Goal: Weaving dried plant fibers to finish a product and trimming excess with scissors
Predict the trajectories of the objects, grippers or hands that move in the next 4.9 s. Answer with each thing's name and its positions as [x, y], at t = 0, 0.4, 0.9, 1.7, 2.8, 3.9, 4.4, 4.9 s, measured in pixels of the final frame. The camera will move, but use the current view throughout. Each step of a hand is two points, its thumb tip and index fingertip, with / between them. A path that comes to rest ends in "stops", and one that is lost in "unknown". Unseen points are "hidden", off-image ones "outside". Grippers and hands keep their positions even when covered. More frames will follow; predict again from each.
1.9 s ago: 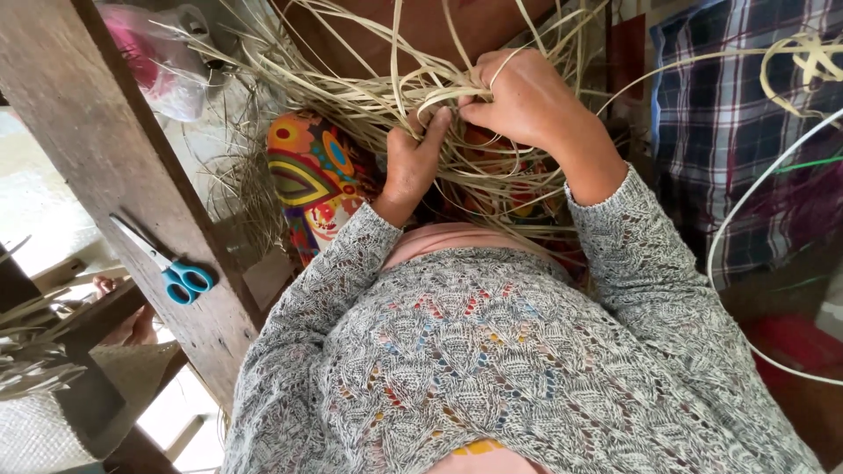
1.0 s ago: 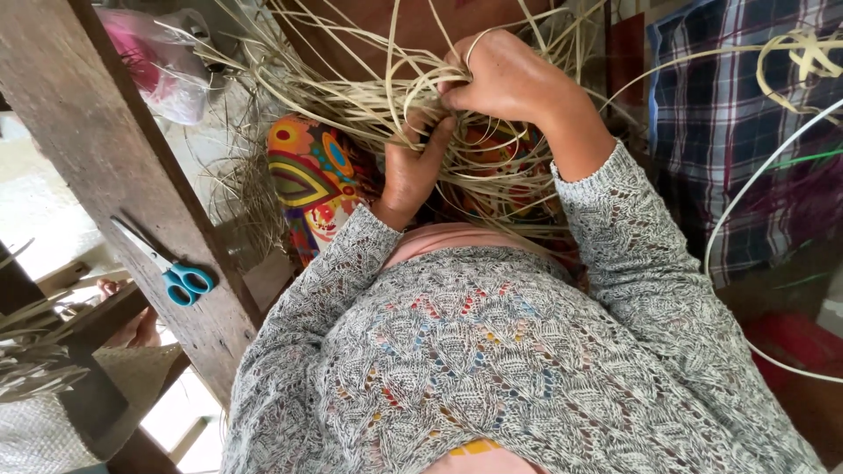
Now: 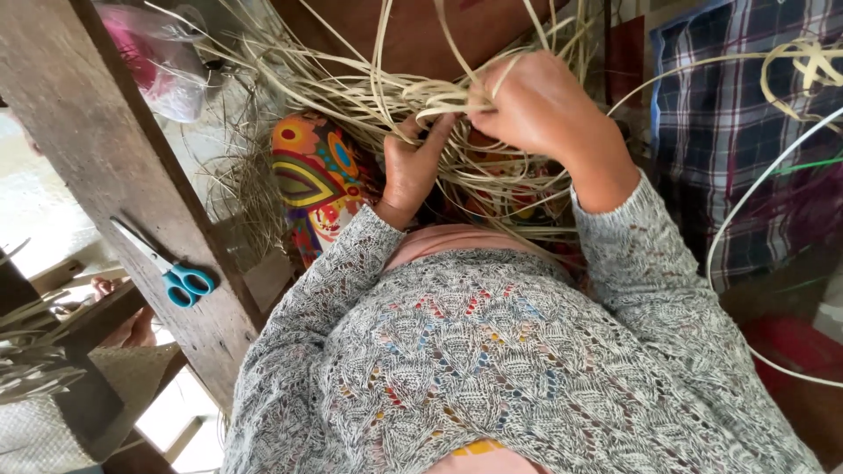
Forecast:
partly woven fiber piece with long loose strands: [437, 103] [442, 106] [443, 108] [430, 129] [421, 115] [427, 121] [429, 115] [427, 111]
left hand: [451, 120]/[454, 110] [460, 120]/[454, 108] [465, 123]/[454, 105] [413, 69]/[405, 62] [426, 147]/[423, 146] [419, 140]/[424, 136] [440, 144]/[442, 135] [437, 144]/[441, 135]
right hand: [482, 115]/[492, 122] [475, 139]/[469, 109] [490, 159]/[471, 126] [468, 178]/[483, 179] [448, 134]/[453, 125] [447, 136]/[450, 130] [440, 131]/[467, 134] [433, 133]/[445, 120]

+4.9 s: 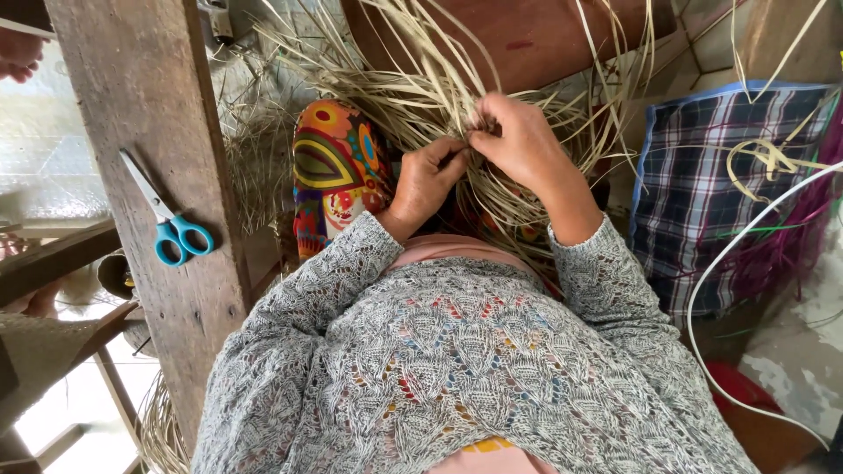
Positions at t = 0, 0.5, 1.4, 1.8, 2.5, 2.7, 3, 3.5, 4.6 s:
partly woven fiber piece with long loose strands: [468, 121] [470, 118] [476, 118] [479, 118] [483, 120] [484, 121] [485, 122] [483, 122] [468, 127]
right hand: [470, 141]/[484, 132] [471, 146]/[477, 140] [507, 164]/[511, 157] [497, 168]/[490, 166] [488, 166]/[497, 171] [481, 169]/[489, 167] [488, 171]/[489, 181] [482, 149]/[477, 152] [467, 146]/[470, 145]

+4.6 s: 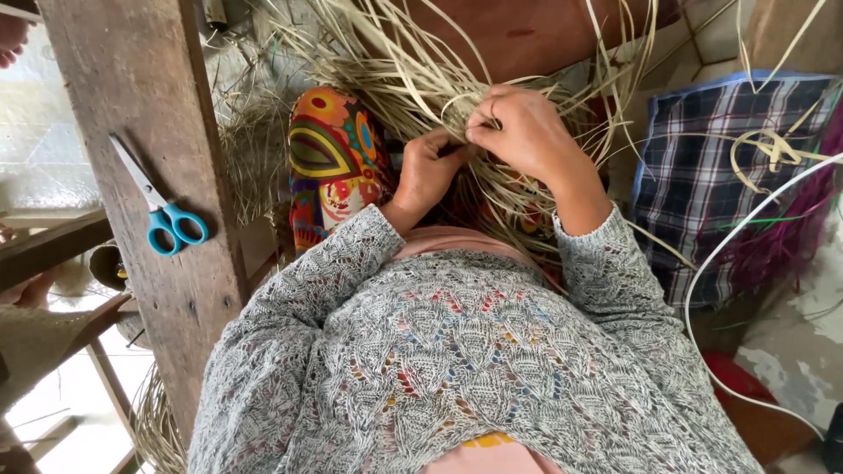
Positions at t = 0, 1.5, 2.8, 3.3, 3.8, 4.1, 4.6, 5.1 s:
left hand: [475, 146]/[469, 153] [475, 139]/[469, 133] [472, 139]/[469, 132] [473, 145]/[475, 132] stops
right hand: [469, 136]/[472, 134] [497, 145]/[508, 136] [485, 164]/[483, 168] [475, 134]/[466, 126] [490, 166]/[492, 161] [494, 160]/[498, 156] [489, 149]/[497, 163] [491, 151]/[483, 161]

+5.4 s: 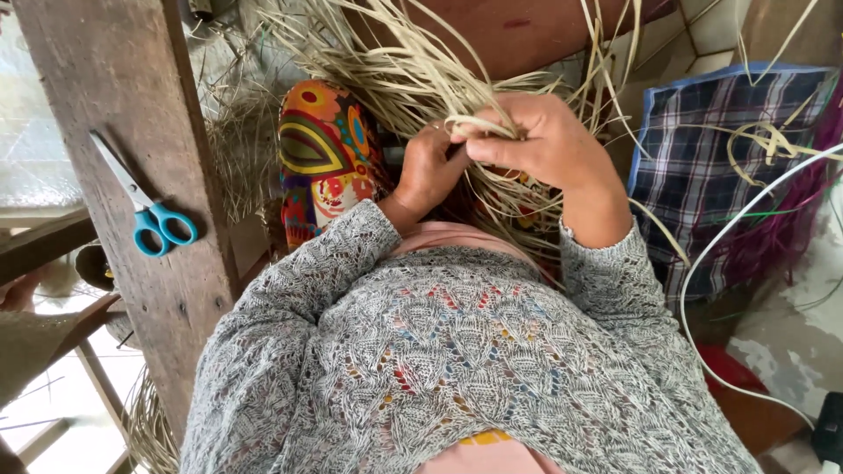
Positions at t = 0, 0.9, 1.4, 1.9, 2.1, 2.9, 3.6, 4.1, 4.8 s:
right hand: [469, 144]/[462, 139] [479, 174]/[485, 178] [481, 138]/[496, 130] [482, 136]/[499, 130] [482, 134]/[490, 121] [486, 151]/[503, 154] [480, 154]/[483, 157] [471, 126]/[467, 127] [467, 199]/[471, 179]

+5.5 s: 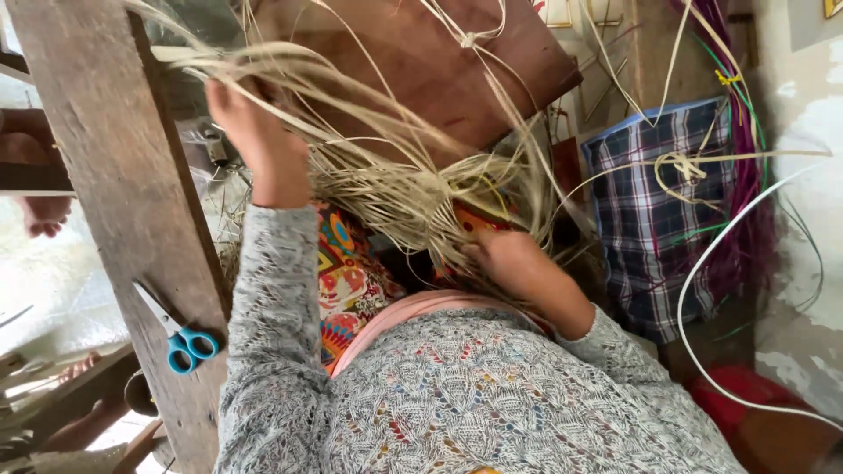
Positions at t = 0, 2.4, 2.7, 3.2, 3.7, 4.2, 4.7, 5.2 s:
small knotted bunch of fiber strips: [468, 39] outside [506, 24] [430, 132] [415, 201] [457, 154] [441, 145] [428, 222]
left hand: [225, 74]/[248, 72] [524, 256]/[537, 237] [435, 161]/[418, 119] [394, 164]/[403, 146] [327, 139]/[333, 139] [70, 426]/[99, 413] [337, 317]/[339, 315] [413, 236]/[403, 218]
right hand: [467, 244]/[476, 238] outside [479, 52]/[476, 40] [425, 148]/[443, 148] [419, 192]/[424, 188] [474, 126]/[462, 123] [441, 157]/[442, 153] [437, 230]/[448, 241]

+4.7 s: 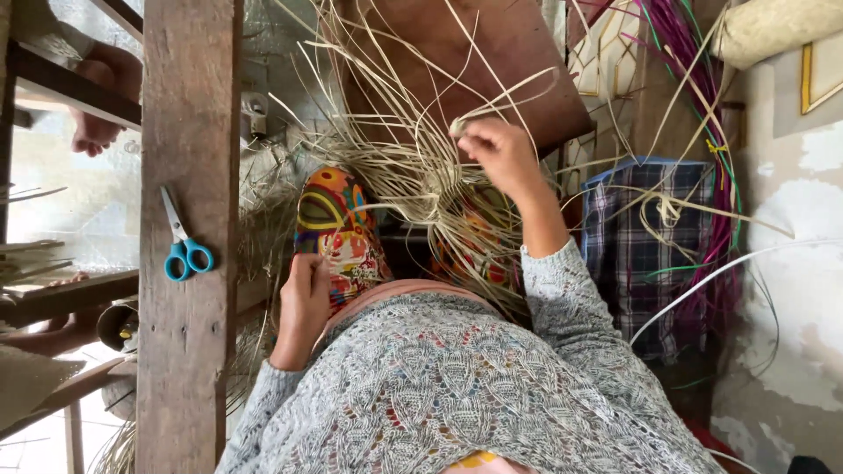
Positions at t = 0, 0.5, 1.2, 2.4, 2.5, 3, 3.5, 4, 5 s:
small knotted bunch of fiber strips: [460, 128] [431, 182] [429, 195] [421, 200] [418, 201] [420, 212] [421, 220] [427, 200] [453, 197]
left hand: [324, 266]/[327, 266] [415, 197]/[410, 179] [334, 224]/[338, 224] [311, 356]/[317, 361] [333, 294]/[342, 290] [415, 222]/[414, 210] [413, 224]/[417, 217] [405, 207]/[404, 204] [437, 225]/[433, 225]
right hand: [457, 142]/[459, 138] [438, 194]/[444, 206] [434, 205]/[439, 224] [426, 207]/[416, 198] [425, 208]/[418, 199] [429, 208]/[422, 205] [427, 219]/[423, 216] [466, 191]/[467, 176] [479, 167]/[475, 174]

